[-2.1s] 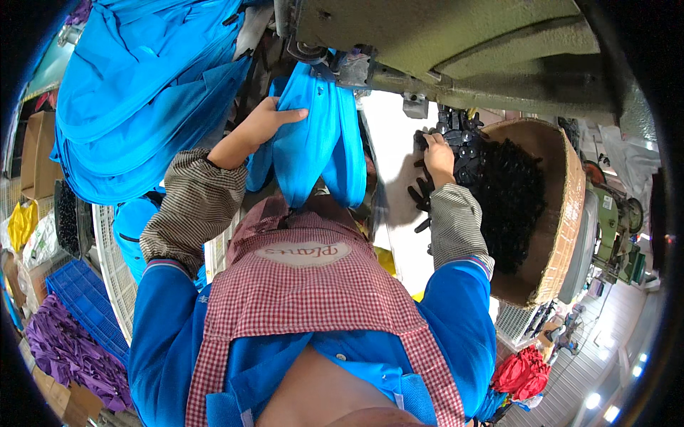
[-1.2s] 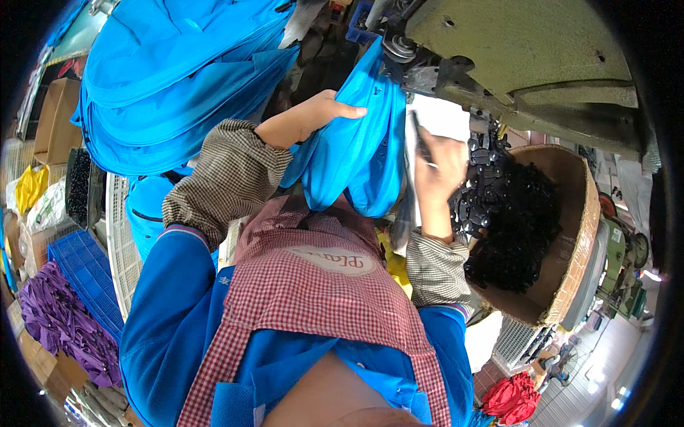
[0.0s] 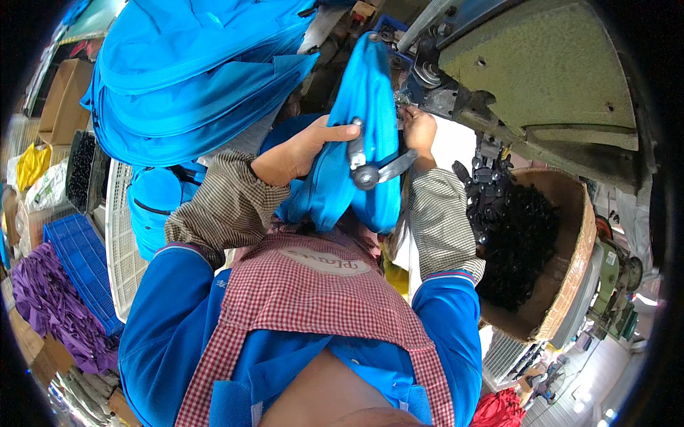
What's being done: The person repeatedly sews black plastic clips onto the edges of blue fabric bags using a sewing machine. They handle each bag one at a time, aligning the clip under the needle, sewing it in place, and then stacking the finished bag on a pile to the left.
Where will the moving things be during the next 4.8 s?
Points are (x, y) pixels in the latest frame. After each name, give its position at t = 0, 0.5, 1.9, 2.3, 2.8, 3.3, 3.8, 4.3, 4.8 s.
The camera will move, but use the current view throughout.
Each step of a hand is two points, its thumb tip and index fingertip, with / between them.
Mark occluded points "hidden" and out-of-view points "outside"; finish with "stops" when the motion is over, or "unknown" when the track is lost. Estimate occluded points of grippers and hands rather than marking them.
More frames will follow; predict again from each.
blue fabric bag: (358, 139) (355, 130) (367, 133) (373, 153) (152, 204) (161, 202) stops
blue fabric bag: (192, 43) (192, 43) (192, 43) (192, 43) (192, 43) (192, 43) (114, 63) (232, 273) (396, 185)
black plastic hinged clip: (367, 171) (359, 167) (379, 144) (383, 135) (114, 303) hidden hidden hidden hidden
left hand: (363, 130)/(373, 124) (362, 124)/(375, 117) (372, 123)/(375, 114) (383, 118)/(385, 114) (110, 274)/(107, 230) (198, 148)/(194, 137) (38, 126)/(30, 120) (179, 309)/(162, 291) (377, 188)/(373, 196)
right hand: (404, 112)/(406, 106) (403, 120)/(397, 119) (397, 123)/(392, 142) (404, 110)/(404, 104) (420, 104)/(420, 107) (417, 95)/(414, 94) (404, 95)/(402, 96) (355, 229)/(331, 181) (414, 170)/(412, 160)

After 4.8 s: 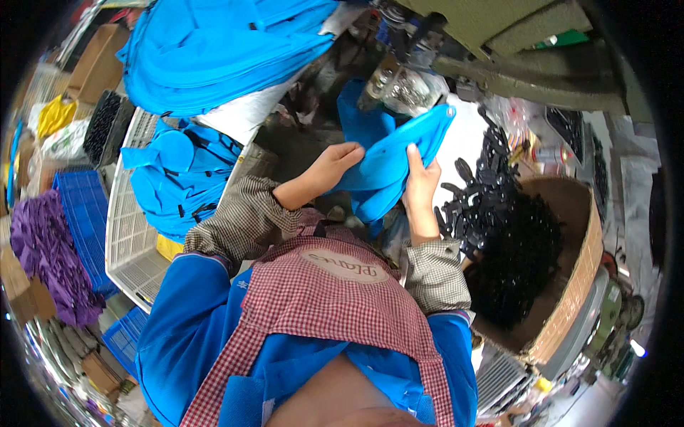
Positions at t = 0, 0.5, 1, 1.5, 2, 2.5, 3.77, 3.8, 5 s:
blue fabric bag: (390, 160) (382, 147) (366, 133) (375, 122) (374, 124) (370, 126) (344, 132) (345, 129) (367, 113)
black plastic hinged clip: hidden hidden hidden (455, 148) (401, 115) (379, 115) (324, 164) (324, 162) (351, 111)
left hand: (369, 157)/(365, 166) (389, 126)/(384, 127) (380, 99)/(381, 103) (376, 104)/(381, 107) (381, 104)/(390, 108) (380, 96)/(387, 107) (343, 133)/(352, 129) (343, 128)/(353, 126) (390, 78)/(394, 77)
right hand: (410, 147)/(409, 139) (403, 104)/(409, 95) (410, 94)/(405, 91) (463, 145)/(461, 143) (412, 103)/(408, 103) (426, 109)/(421, 120) (404, 86)/(405, 85) (405, 92)/(406, 91) (409, 106)/(406, 112)

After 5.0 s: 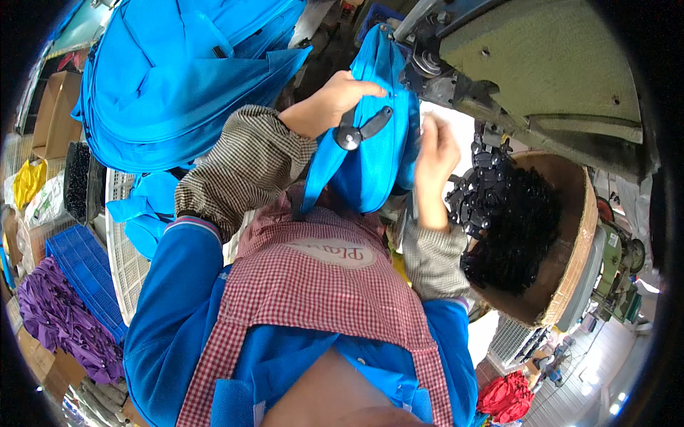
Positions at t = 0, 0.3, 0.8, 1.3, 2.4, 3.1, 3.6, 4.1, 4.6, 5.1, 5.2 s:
blue fabric bag: (369, 133) (370, 121) (374, 145) (346, 146) (318, 239) (319, 264) (304, 269) (322, 266) (304, 249) (319, 244) (333, 236)
black plastic hinged clip: (352, 133) (379, 134) (372, 129) (348, 192) (323, 242) (320, 213) (304, 238) (303, 276) (300, 248) hidden hidden
left hand: (388, 92)/(391, 88) (385, 97)/(388, 102) (379, 128)/(384, 121) (351, 198)/(346, 160) (312, 253)/(301, 227) (284, 258)/(273, 245) (250, 277)/(245, 262) (278, 287)/(273, 276) (303, 246)/(298, 234) (214, 269)/(218, 261) (229, 256)/(223, 242)
right hand: (412, 121)/(407, 125) (403, 111)/(397, 130) (401, 103)/(403, 92) (406, 90)/(406, 92) (337, 257)/(327, 253) (324, 220)/(331, 188) (331, 230)/(336, 214) (319, 288)/(331, 266) (317, 269)/(316, 243) (401, 186)/(379, 184) (390, 208)/(375, 197)

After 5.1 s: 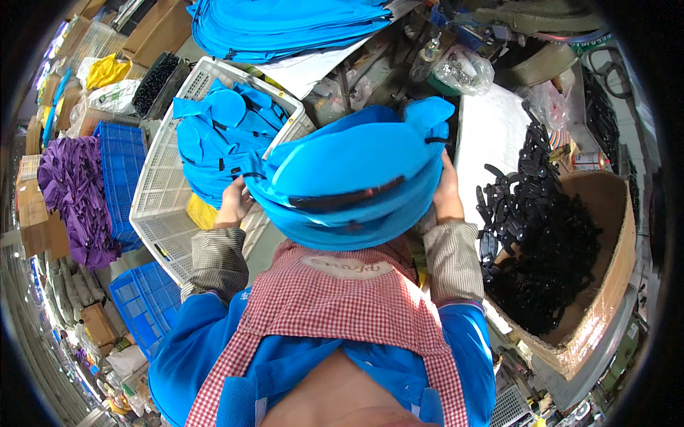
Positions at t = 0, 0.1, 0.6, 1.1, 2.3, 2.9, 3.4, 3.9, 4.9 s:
blue fabric bag: (347, 181) (363, 170) (423, 134) (423, 103) (417, 82) (419, 77) (410, 78) (413, 79) (405, 49)
black plastic hinged clip: hidden hidden hidden hidden hidden (493, 115) (448, 57) (441, 85) (393, 78)
left hand: (239, 170)/(247, 169) (259, 151)/(261, 142) (408, 143)/(406, 130) (428, 99)/(431, 97) (424, 58)/(427, 64) (427, 50)/(430, 62) (430, 53)/(431, 63) (428, 55)/(429, 66) (414, 34)/(423, 47)
right hand: (442, 149)/(422, 147) (426, 156)/(414, 150) (423, 130)/(427, 123) (444, 84)/(443, 88) (456, 80)/(445, 82) (489, 123)/(495, 111) (451, 69)/(452, 50) (474, 90)/(477, 90) (429, 61)/(423, 66)

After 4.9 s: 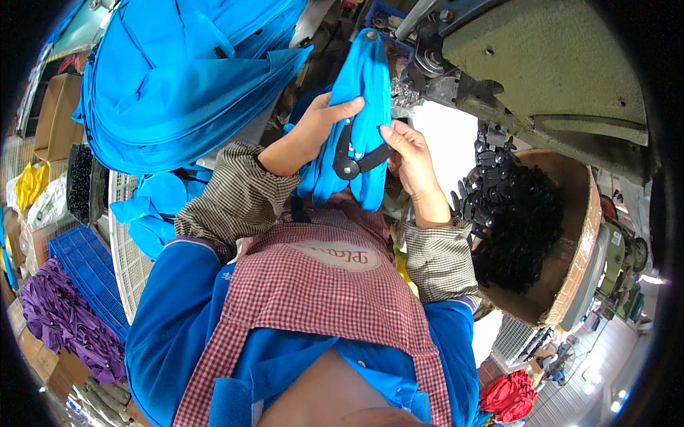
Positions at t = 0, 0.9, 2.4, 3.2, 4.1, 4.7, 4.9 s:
blue fabric bag: (355, 123) (366, 132) (134, 206) (164, 212) stops
blue fabric bag: (176, 75) (176, 75) hidden (188, 72) (344, 186) (394, 166) (383, 154)
black plastic hinged clip: (348, 162) (370, 137) (105, 292) hidden hidden hidden hidden
left hand: (363, 99)/(371, 102) (391, 88)/(390, 89) (96, 246)/(103, 230) (234, 80)/(229, 77) (319, 185)/(310, 189) (396, 154)/(391, 152) (399, 113)/(397, 116)
right hand: (385, 127)/(377, 131) (418, 115)/(414, 119) (416, 89)/(421, 94) (409, 83)/(405, 84) (362, 205)/(363, 161) (410, 127)/(415, 112) (403, 90)/(408, 77)

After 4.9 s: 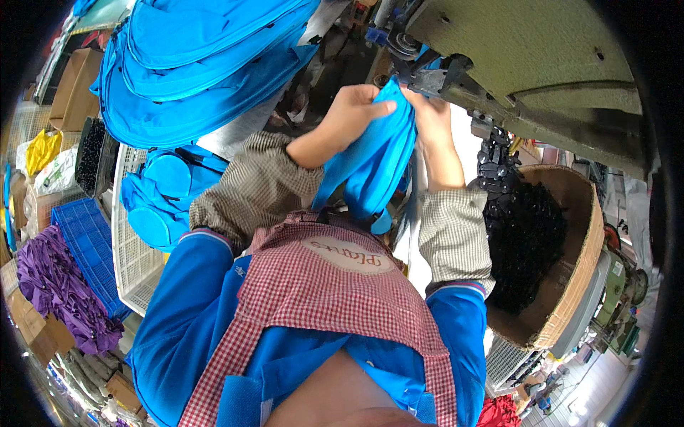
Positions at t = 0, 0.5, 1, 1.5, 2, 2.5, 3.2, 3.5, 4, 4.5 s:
blue fabric bag: (376, 149) (367, 137) (389, 133) (385, 139) (369, 132) (371, 143) (338, 159) (340, 137) (357, 124) (367, 124)
black plastic hinged clip: hidden hidden (453, 211) (444, 168) (395, 94) (376, 129) (315, 201) (313, 178) (327, 137) (350, 120)
left hand: (393, 109)/(392, 112) (375, 105)/(377, 108) (365, 106)/(370, 110) (371, 106)/(375, 110) (378, 112)/(385, 117) (381, 109)/(388, 115) (343, 179)/(344, 168) (349, 134)/(354, 134) (375, 115)/(378, 102) (389, 86)/(389, 86)
right hand: (400, 87)/(407, 75) (399, 104)/(405, 91) (453, 211)/(458, 207) (463, 169)/(460, 171) (402, 113)/(401, 97) (419, 105)/(420, 105) (402, 87)/(400, 89) (375, 141)/(377, 123) (375, 134)/(377, 122) (394, 105)/(400, 102)

